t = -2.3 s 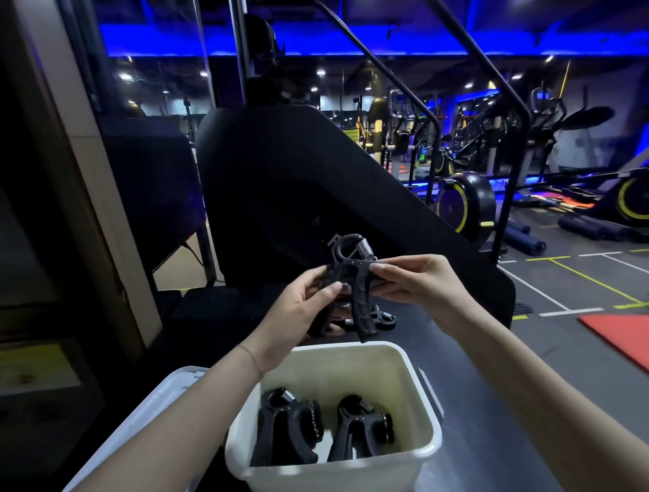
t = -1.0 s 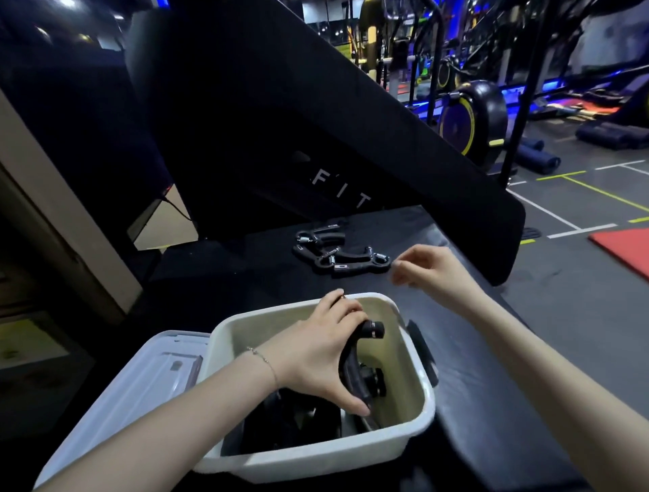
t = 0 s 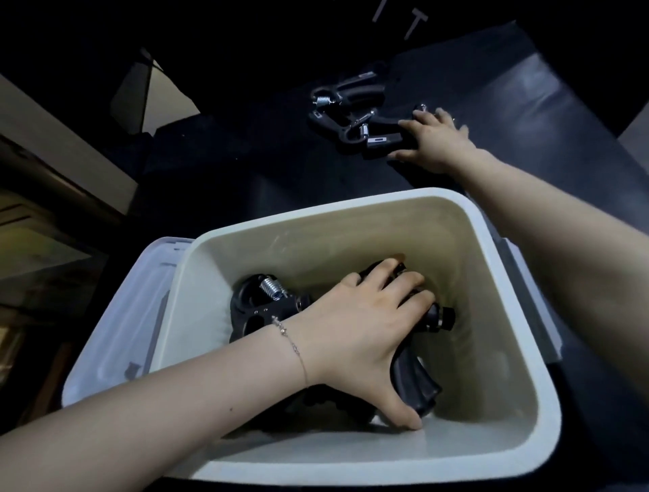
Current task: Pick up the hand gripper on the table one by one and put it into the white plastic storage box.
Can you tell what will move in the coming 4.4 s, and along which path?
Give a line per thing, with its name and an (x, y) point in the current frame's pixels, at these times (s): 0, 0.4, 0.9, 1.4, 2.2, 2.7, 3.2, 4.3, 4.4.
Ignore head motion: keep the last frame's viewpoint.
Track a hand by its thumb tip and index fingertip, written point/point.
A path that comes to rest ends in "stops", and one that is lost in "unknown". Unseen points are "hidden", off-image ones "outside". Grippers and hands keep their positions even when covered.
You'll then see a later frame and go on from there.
black hand gripper: (401, 340) (404, 342) (405, 338) (387, 342) (387, 342) (387, 342) (387, 342) hidden hidden
black hand gripper: (400, 136) (395, 134) (407, 72) outside (319, 184) (300, 239) (372, 203) (397, 307) (394, 316)
left hand: (414, 416)/(425, 287) (414, 418)/(432, 287) (419, 413)/(437, 281) unknown
right hand: (388, 153)/(401, 117) (387, 153)/(402, 115) (390, 108)/(415, 48) (333, 78)/outside (230, 323)/(295, 134) (285, 329)/(291, 92) (499, 231)/(432, 148) (421, 212)/(410, 173) (408, 194)/(396, 164)

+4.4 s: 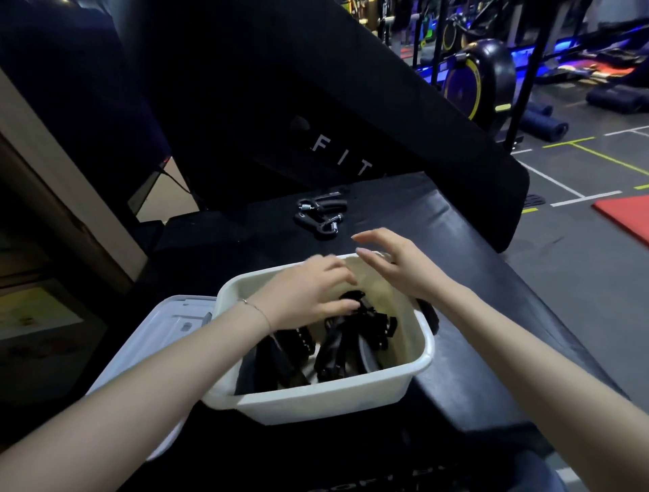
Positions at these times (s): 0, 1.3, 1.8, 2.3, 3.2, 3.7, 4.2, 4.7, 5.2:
black hand gripper: (319, 223) (307, 219) (318, 240) (346, 252) (337, 231) (302, 220) (280, 254) (272, 290) (277, 303)
black hand gripper: (322, 204) (322, 204) (323, 219) (335, 242) stops
left hand: (361, 303)/(357, 282) (348, 306)/(353, 276) (345, 299)/(353, 276) (337, 305)/(347, 281) (326, 260)/(324, 176) (303, 243)/(308, 223) (275, 264)/(275, 238) (299, 361)/(298, 258) (298, 361)/(297, 277)
right hand: (358, 249)/(352, 237) (311, 231)/(316, 202) (323, 253)/(323, 226) (358, 268)/(357, 266) (356, 257)/(355, 208) (324, 224)/(322, 182) (295, 198)/(295, 197) (265, 231)/(266, 244) (270, 253)/(276, 270)

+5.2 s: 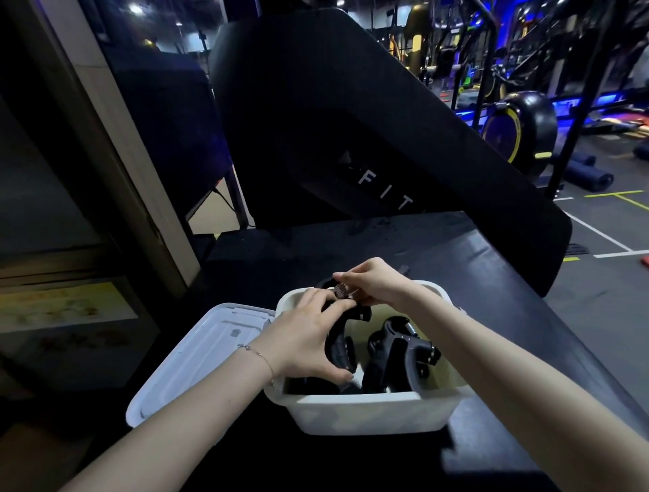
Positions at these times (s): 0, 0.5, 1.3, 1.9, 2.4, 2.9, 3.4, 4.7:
black hand gripper: (341, 317) (332, 345) (336, 353) (334, 350) (336, 348) (323, 352) stops
black hand gripper: (389, 272) (389, 272) (384, 275) (381, 271) (388, 210) (365, 225) (377, 266) (410, 322)
left hand: (356, 372)/(357, 295) (352, 385)/(345, 314) (355, 389)/(348, 323) (356, 389)/(349, 322) (359, 387)/(348, 318) (333, 249)/(322, 205) (360, 269)/(350, 234) (429, 373)/(417, 293)
right hand: (332, 272)/(334, 288) (386, 247)/(390, 257) (385, 296)/(378, 273) (388, 288)/(375, 278) (384, 209)/(386, 194) (377, 183)/(347, 204) (379, 207)/(361, 248) (431, 256)/(429, 278)

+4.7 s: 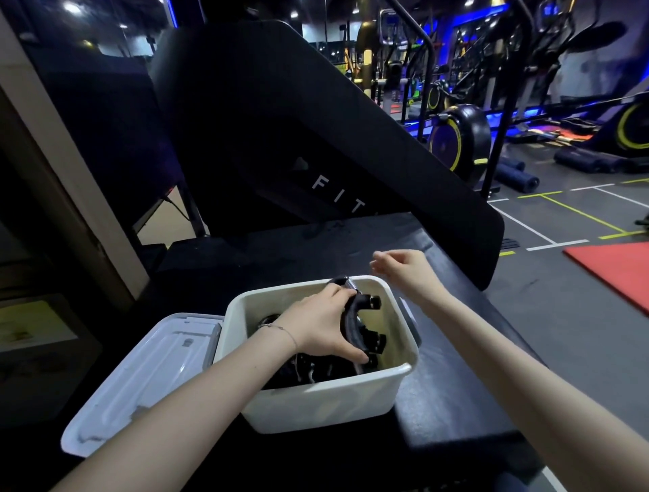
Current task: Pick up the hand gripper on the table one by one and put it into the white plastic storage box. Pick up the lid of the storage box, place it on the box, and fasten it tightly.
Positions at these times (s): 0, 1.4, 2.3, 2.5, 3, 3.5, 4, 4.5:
black hand gripper: (352, 312) (355, 337) (339, 341) stops
white plastic box lid: (147, 380) (147, 380) (147, 380) (147, 380) (147, 380) (147, 380) (159, 379) (128, 366)
left hand: (370, 357)/(360, 286) (340, 361)/(324, 333) (318, 350)/(311, 309) (318, 353)/(307, 309) (238, 313)/(230, 270) (113, 401)/(110, 360) (115, 420)/(104, 389) (63, 394)/(73, 386)
right hand: (371, 250)/(370, 271) (385, 273)/(373, 277) (341, 305)/(336, 284) (320, 354)/(315, 310) (232, 329)/(234, 287) (101, 429)/(113, 374) (110, 473)/(153, 403) (130, 400)/(123, 390)

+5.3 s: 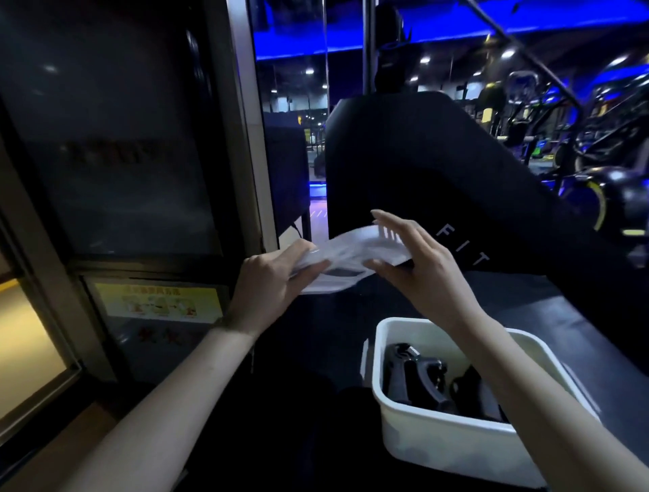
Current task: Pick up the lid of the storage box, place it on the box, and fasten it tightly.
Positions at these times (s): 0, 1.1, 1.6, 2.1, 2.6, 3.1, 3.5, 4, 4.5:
white plastic box lid: (340, 259) (463, 332) (462, 364) (464, 367) stops
left hand: (329, 260)/(313, 255) (394, 307)/(382, 284) (390, 338)/(389, 328) (391, 342)/(378, 324) (382, 341)/(380, 336) (391, 338)/(382, 332) (395, 344)/(390, 350) (387, 337)/(381, 345) (398, 337)/(382, 317)
right hand: (367, 259)/(375, 211) (553, 328)/(555, 298) (558, 364)/(549, 356) (556, 367)/(552, 375) (558, 357)/(559, 372) (549, 359)/(548, 353) (545, 366)/(557, 388) (554, 361)/(571, 379) (544, 354)/(556, 352)

